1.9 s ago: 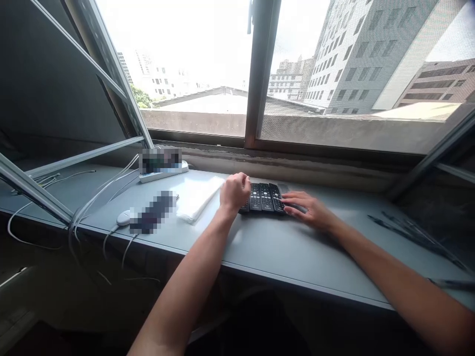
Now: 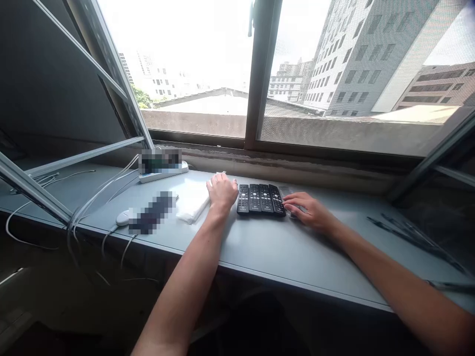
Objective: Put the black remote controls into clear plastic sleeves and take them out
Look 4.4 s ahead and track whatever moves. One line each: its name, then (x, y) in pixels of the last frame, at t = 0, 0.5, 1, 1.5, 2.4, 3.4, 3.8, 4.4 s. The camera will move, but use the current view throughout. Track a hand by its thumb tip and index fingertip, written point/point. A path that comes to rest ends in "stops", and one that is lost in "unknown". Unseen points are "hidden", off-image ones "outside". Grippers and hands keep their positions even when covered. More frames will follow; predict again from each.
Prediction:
clear plastic sleeve: hidden (257, 174) (255, 192) (256, 202) (254, 175) (249, 182) (244, 182) (245, 181)
left hand: (234, 180)/(226, 174) (257, 176)/(252, 163) (252, 172)/(257, 161) (249, 181)/(249, 173) (256, 171)/(269, 177) (248, 179)/(250, 179) (253, 179)/(253, 179) (255, 182)/(253, 180)
right hand: (287, 206)/(282, 207) (287, 205)/(282, 199) (276, 214)/(274, 213) (288, 200)/(288, 198) (275, 178)/(275, 177) (282, 193)/(274, 187) (279, 192)/(273, 190) (273, 197)/(267, 190)

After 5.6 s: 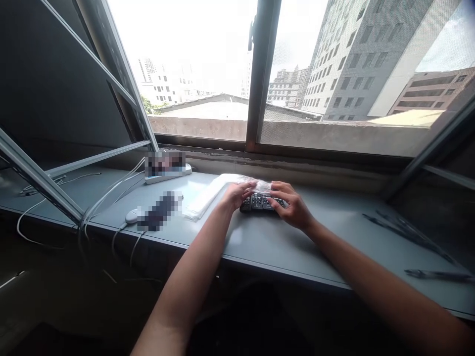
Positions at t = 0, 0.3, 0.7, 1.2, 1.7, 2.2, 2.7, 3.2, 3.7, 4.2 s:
clear plastic sleeve: (247, 183) (247, 183) (246, 183) (247, 184) (243, 185) (237, 185) (238, 186) (245, 180) (242, 179) (239, 181)
left hand: (257, 182)/(255, 181) (249, 178)/(255, 178) (238, 173)/(248, 171) (234, 173)/(242, 170) (223, 175)/(232, 169) (214, 176)/(222, 170) (212, 174)/(224, 167) (254, 174)/(256, 172) (237, 169)/(238, 169) (235, 167)/(238, 169)
right hand: (270, 199)/(265, 194) (267, 205)/(261, 197) (265, 208)/(259, 194) (265, 211)/(258, 190) (265, 212)/(256, 194) (265, 213)/(257, 194) (264, 215)/(257, 190) (266, 207)/(259, 186) (271, 204)/(268, 188) (274, 217)/(268, 193)

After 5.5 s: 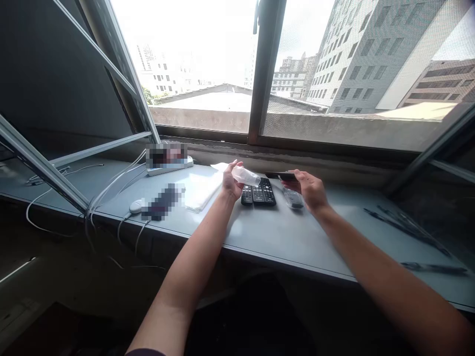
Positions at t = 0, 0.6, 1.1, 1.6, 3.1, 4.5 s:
right hand: (295, 170)/(288, 174) (300, 172)/(295, 176) (289, 180)/(290, 172) (294, 174)/(285, 175) (294, 174)/(283, 173) (290, 181)/(282, 177)

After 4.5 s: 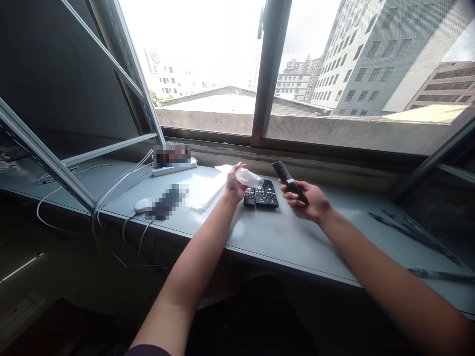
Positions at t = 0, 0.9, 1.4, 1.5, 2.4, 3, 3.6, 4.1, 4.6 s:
clear plastic sleeve: (242, 175) (243, 176) (240, 169) (240, 168) (234, 169) (243, 164) (244, 160) (243, 160) (254, 162)
black remote control: (290, 183) (282, 192) (281, 183) (279, 181) (262, 196) (272, 189) (264, 192) (259, 187) (261, 180)
left hand: (241, 162)/(245, 164) (240, 162)/(243, 165) (230, 160)/(231, 161) (230, 160)/(230, 161) (239, 160)/(241, 160) (265, 171)/(268, 168) (265, 167)/(262, 173) (256, 163)/(258, 163) (273, 175)/(272, 176)
right hand: (293, 183)/(285, 179) (278, 192)/(282, 186) (283, 183)/(283, 179) (281, 185)/(282, 179) (268, 199)/(265, 193) (272, 191)/(272, 178) (264, 201)/(267, 206) (264, 201)/(263, 202) (264, 201)/(263, 201)

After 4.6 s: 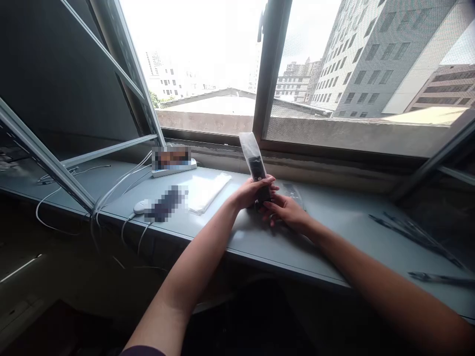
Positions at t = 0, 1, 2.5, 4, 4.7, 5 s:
clear plastic sleeve: (254, 163) (254, 178) (255, 186) (255, 183) (267, 188) (266, 188)
left hand: (273, 177)/(271, 178) (262, 166)/(266, 168) (253, 165)/(260, 165) (247, 168)/(257, 164) (270, 172)/(275, 171) (268, 172)/(273, 169)
right hand: (263, 203)/(263, 203) (264, 206)/(261, 198) (265, 198)/(268, 213) (264, 214)/(257, 203) (263, 202)/(260, 210) (263, 201)/(262, 211)

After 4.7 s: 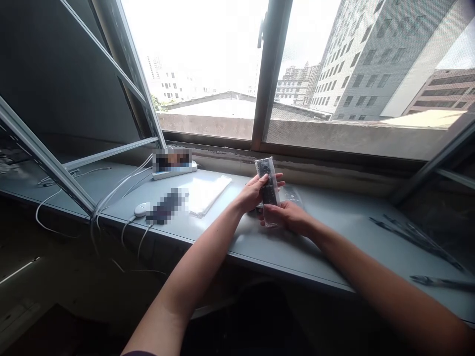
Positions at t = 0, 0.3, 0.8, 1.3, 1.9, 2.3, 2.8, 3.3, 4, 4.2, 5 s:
clear plastic sleeve: (268, 191) (267, 191) (262, 185) (264, 186) (276, 190) (278, 193) (265, 182) (269, 185) (284, 194) (280, 193) (280, 195)
black remote control: (268, 190) (267, 190) (263, 187) (263, 189) (275, 192) (276, 194) (264, 185) (269, 187) (286, 198) (282, 196) (280, 197)
left hand: (270, 175)/(276, 174) (268, 174)/(274, 172) (259, 169)/(268, 170) (265, 172)/(268, 183) (276, 181)/(288, 194) (280, 185)/(286, 191) (269, 173)/(275, 175) (270, 175)/(270, 167) (265, 173)/(253, 162) (265, 173)/(252, 162) (271, 188)/(273, 187)
right hand: (264, 205)/(261, 213) (264, 203)/(263, 214) (265, 202)/(262, 210) (260, 218)/(256, 219) (272, 208)/(271, 213) (279, 198)/(277, 202) (275, 194)/(276, 183) (274, 193)/(280, 176) (287, 192)/(286, 187) (284, 195)/(283, 185) (280, 196)/(278, 196)

